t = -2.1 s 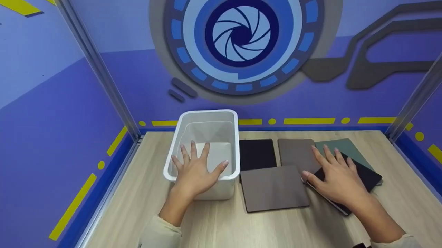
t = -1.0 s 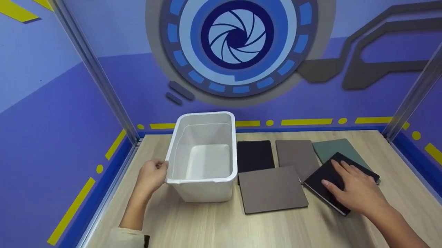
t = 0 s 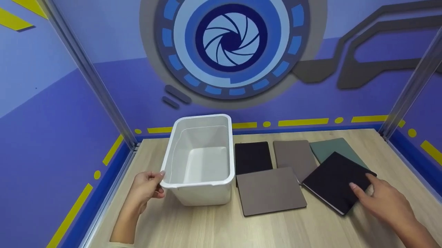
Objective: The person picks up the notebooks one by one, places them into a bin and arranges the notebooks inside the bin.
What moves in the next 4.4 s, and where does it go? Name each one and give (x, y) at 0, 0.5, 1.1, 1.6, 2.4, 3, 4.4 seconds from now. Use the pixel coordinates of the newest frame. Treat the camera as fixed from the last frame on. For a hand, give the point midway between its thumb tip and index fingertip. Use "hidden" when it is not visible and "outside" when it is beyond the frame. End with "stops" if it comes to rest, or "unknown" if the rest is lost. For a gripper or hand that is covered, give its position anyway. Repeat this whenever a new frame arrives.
black notebook: (338, 182) (338, 182) (338, 182) (339, 182) (340, 181) (335, 172) (277, 165)
right hand: (361, 182) (373, 185) (353, 199) (348, 205) (355, 196) (351, 188) (301, 181)

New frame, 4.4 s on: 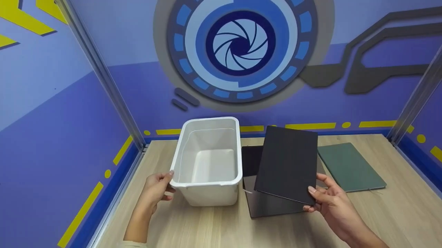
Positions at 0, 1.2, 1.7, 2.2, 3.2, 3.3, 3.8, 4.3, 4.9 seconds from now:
black notebook: (287, 164) (228, 144) (211, 143) (213, 145) (216, 159) (218, 162) (217, 163) (217, 165) (216, 169)
right hand: (309, 183) (247, 159) (232, 155) (231, 156) (229, 160) stops

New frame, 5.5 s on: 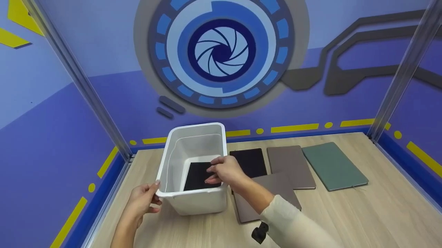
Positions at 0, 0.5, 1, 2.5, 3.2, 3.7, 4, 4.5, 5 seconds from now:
gray-brown notebook: (274, 185) (274, 185) (274, 185) (274, 185) (274, 185) (258, 209) (257, 209) (247, 207) (245, 214)
right hand: (213, 169) (213, 169) (216, 165) (288, 176) (288, 181) (288, 186) (289, 186) (290, 186) (291, 190)

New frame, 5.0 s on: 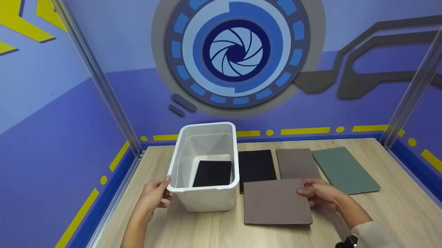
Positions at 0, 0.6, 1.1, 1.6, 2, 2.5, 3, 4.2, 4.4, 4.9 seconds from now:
gray-brown notebook: (277, 201) (279, 194) (275, 187) (273, 192) (273, 191) (271, 189) (272, 182) (282, 161) (282, 159) (278, 150)
right hand: (301, 192) (304, 182) (301, 185) (299, 201) (297, 195) (296, 194) (299, 189) (305, 174) (304, 172) (301, 165)

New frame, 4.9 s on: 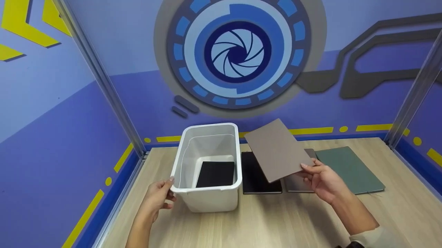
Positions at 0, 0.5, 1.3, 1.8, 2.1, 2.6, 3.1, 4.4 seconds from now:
gray-brown notebook: (278, 150) (268, 143) (243, 142) (224, 145) (217, 147) (216, 149) (215, 149) (214, 156)
right hand: (303, 165) (294, 159) (266, 156) (246, 157) (238, 158) (230, 156) (230, 156) (228, 160)

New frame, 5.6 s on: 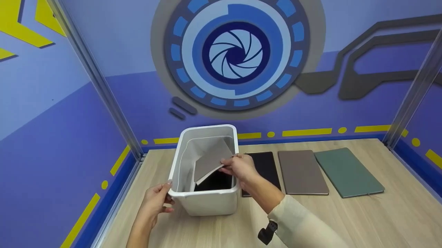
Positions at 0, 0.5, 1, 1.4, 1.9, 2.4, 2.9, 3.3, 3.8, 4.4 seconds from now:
gray-brown notebook: (213, 160) (213, 163) (212, 169) (210, 171) (213, 176) stops
right hand: (226, 162) (226, 163) (225, 163) (226, 164) (226, 164) (233, 163) (263, 165) (294, 171) (327, 181) (369, 182)

